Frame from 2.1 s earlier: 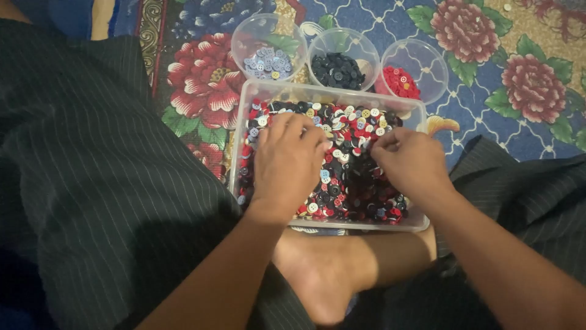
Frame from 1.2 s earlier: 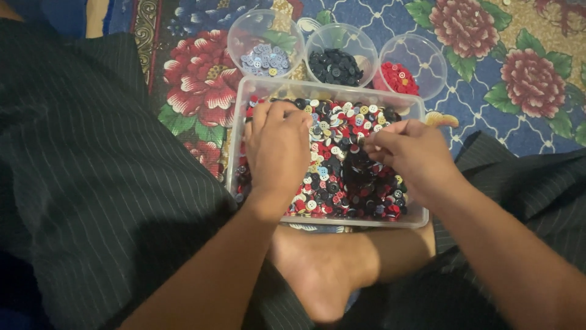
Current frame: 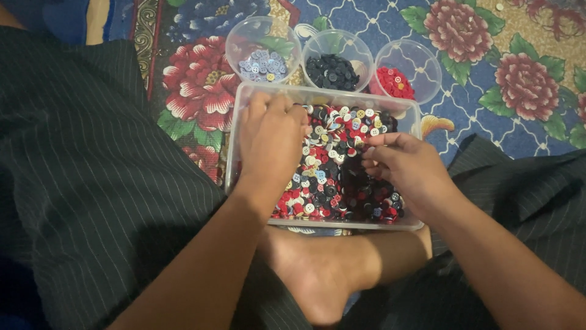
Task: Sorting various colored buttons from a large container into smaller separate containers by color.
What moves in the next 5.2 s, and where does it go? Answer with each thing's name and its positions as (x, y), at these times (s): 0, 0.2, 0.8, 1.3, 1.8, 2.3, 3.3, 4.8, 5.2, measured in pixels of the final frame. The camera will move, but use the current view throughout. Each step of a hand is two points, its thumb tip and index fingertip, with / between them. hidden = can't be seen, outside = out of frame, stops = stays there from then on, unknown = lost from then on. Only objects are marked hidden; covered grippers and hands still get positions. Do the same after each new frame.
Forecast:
left hand: (307, 129)/(301, 125) (305, 121)/(296, 119) (302, 140)/(297, 140) (301, 131)/(297, 135) (289, 133)/(293, 134) (302, 123)/(295, 115) (283, 133)/(291, 132) (314, 133)/(319, 139) (325, 124)/(325, 120)
right hand: (367, 151)/(369, 142) (369, 152)/(367, 145) (360, 131)/(366, 132) (362, 123)/(367, 118) (355, 129)/(354, 119) (365, 130)/(374, 131) (344, 143)/(354, 141) (353, 128)/(358, 128) (334, 139)/(341, 126)

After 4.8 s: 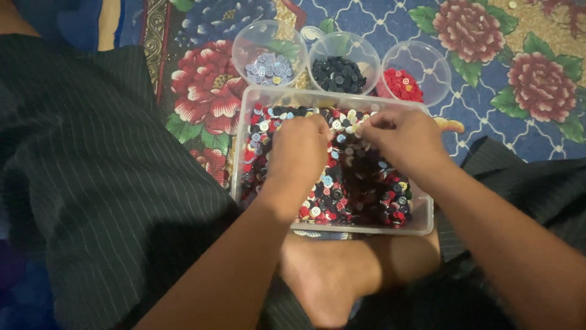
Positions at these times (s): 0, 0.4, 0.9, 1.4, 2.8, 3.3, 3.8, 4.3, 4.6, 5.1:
bunch of light blue buttons: hidden hidden hidden hidden (303, 109) (278, 63) hidden hidden hidden hidden
left hand: (321, 137)/(326, 143) (332, 128)/(332, 124) (326, 133)/(325, 139) (312, 136)/(311, 142) (302, 150)/(300, 151) (302, 152)/(300, 148) (291, 127)/(294, 124) (274, 64)/(268, 64) (262, 61)/(266, 57) (260, 73)/(259, 64)
right hand: (361, 132)/(366, 132) (341, 143)/(348, 130) (361, 142)/(363, 140) (362, 157)/(373, 142) (314, 105)/(301, 97) (283, 57)/(274, 42) (330, 76)/(308, 66) (377, 191)/(360, 181) (373, 191)/(358, 181) (371, 189)/(358, 178)

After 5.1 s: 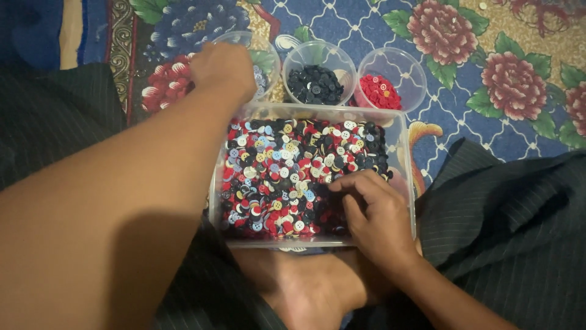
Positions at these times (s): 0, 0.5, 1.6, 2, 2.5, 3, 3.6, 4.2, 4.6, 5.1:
left hand: (235, 82)/(234, 73) (235, 75)/(243, 78) (313, 182)/(306, 161) (296, 156)/(293, 147) (287, 160)/(289, 140) (307, 173)/(300, 164) (291, 164)/(299, 143) (301, 160)/(297, 161) (296, 153)/(296, 144) (283, 155)/(293, 144)
right hand: (350, 200)/(336, 190) (353, 199)/(339, 191) (353, 153)/(355, 135) (337, 158)/(338, 146) (366, 161)/(358, 147) (326, 163)/(333, 156) (322, 163)/(329, 158) (338, 159)/(335, 155) (318, 164)/(325, 158) (335, 154)/(343, 149)

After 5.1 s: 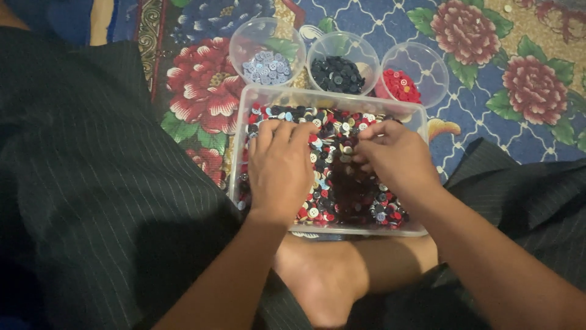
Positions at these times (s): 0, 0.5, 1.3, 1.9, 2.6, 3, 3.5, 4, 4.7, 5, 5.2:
bunch of red buttons: hidden hidden hidden hidden (326, 133) (338, 140) (356, 151) hidden hidden hidden hidden
left hand: (305, 141)/(316, 131) (312, 137)/(306, 136) (303, 137)/(297, 138) (295, 129)/(299, 132) (289, 130)/(289, 125) (298, 136)/(297, 132) (302, 139)/(298, 130) (309, 151)/(302, 141) (320, 153)/(314, 147) (303, 151)/(299, 140) (314, 149)/(307, 142)
right hand: (355, 145)/(362, 141) (323, 140)/(326, 140) (325, 147)/(330, 142) (336, 147)/(342, 145) (305, 142)/(312, 135) (329, 136)/(330, 137) (347, 134)/(341, 137) (326, 149)/(333, 152) (332, 151)/(334, 144) (343, 155)/(341, 150) (338, 155)/(339, 146)

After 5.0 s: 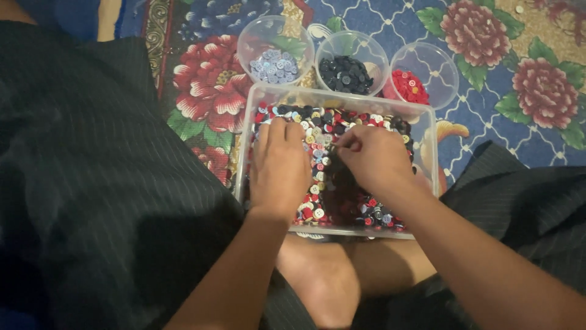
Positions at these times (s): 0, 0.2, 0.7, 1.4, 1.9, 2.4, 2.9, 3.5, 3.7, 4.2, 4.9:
bunch of red buttons: hidden hidden hidden hidden hidden (373, 141) (363, 138) (362, 140) (361, 141) (360, 143) hidden
left hand: (304, 149)/(299, 138) (315, 147)/(307, 140) (316, 147)/(308, 141) (310, 140)/(309, 140) (310, 144)/(311, 139) (335, 126)/(328, 115) (317, 134)/(308, 130) (292, 121)/(294, 130) (295, 122)/(304, 124) (319, 125)/(308, 118) (292, 122)/(294, 128)
right hand: (344, 153)/(342, 148) (339, 153)/(340, 144) (331, 143)/(335, 134) (335, 141)/(339, 135) (338, 141)/(338, 136) (362, 127)/(364, 124) (353, 119)/(349, 122) (325, 137)/(324, 137) (335, 131)/(333, 132) (353, 128)/(348, 127) (333, 138)/(333, 134)

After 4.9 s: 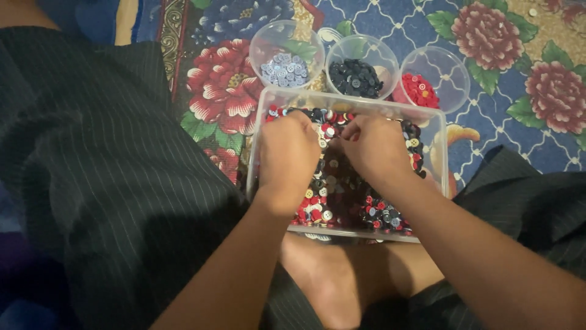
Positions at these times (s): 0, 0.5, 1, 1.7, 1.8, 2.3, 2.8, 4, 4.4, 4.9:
left hand: (305, 127)/(308, 133) (339, 141)/(338, 143) (321, 139)/(323, 145) (330, 158)/(328, 158) (330, 153)/(324, 155) (314, 142)/(316, 144) (316, 146)/(319, 143) (390, 125)/(389, 129) (426, 68)/(418, 79) (389, 130)/(385, 140)
right hand: (346, 144)/(346, 140) (363, 138)/(355, 138) (371, 136)/(374, 144) (359, 139)/(356, 142) (355, 140)/(353, 143) (340, 155)/(333, 148) (345, 149)/(346, 148) (417, 130)/(422, 128) (399, 165)/(401, 159) (386, 183)/(386, 165)

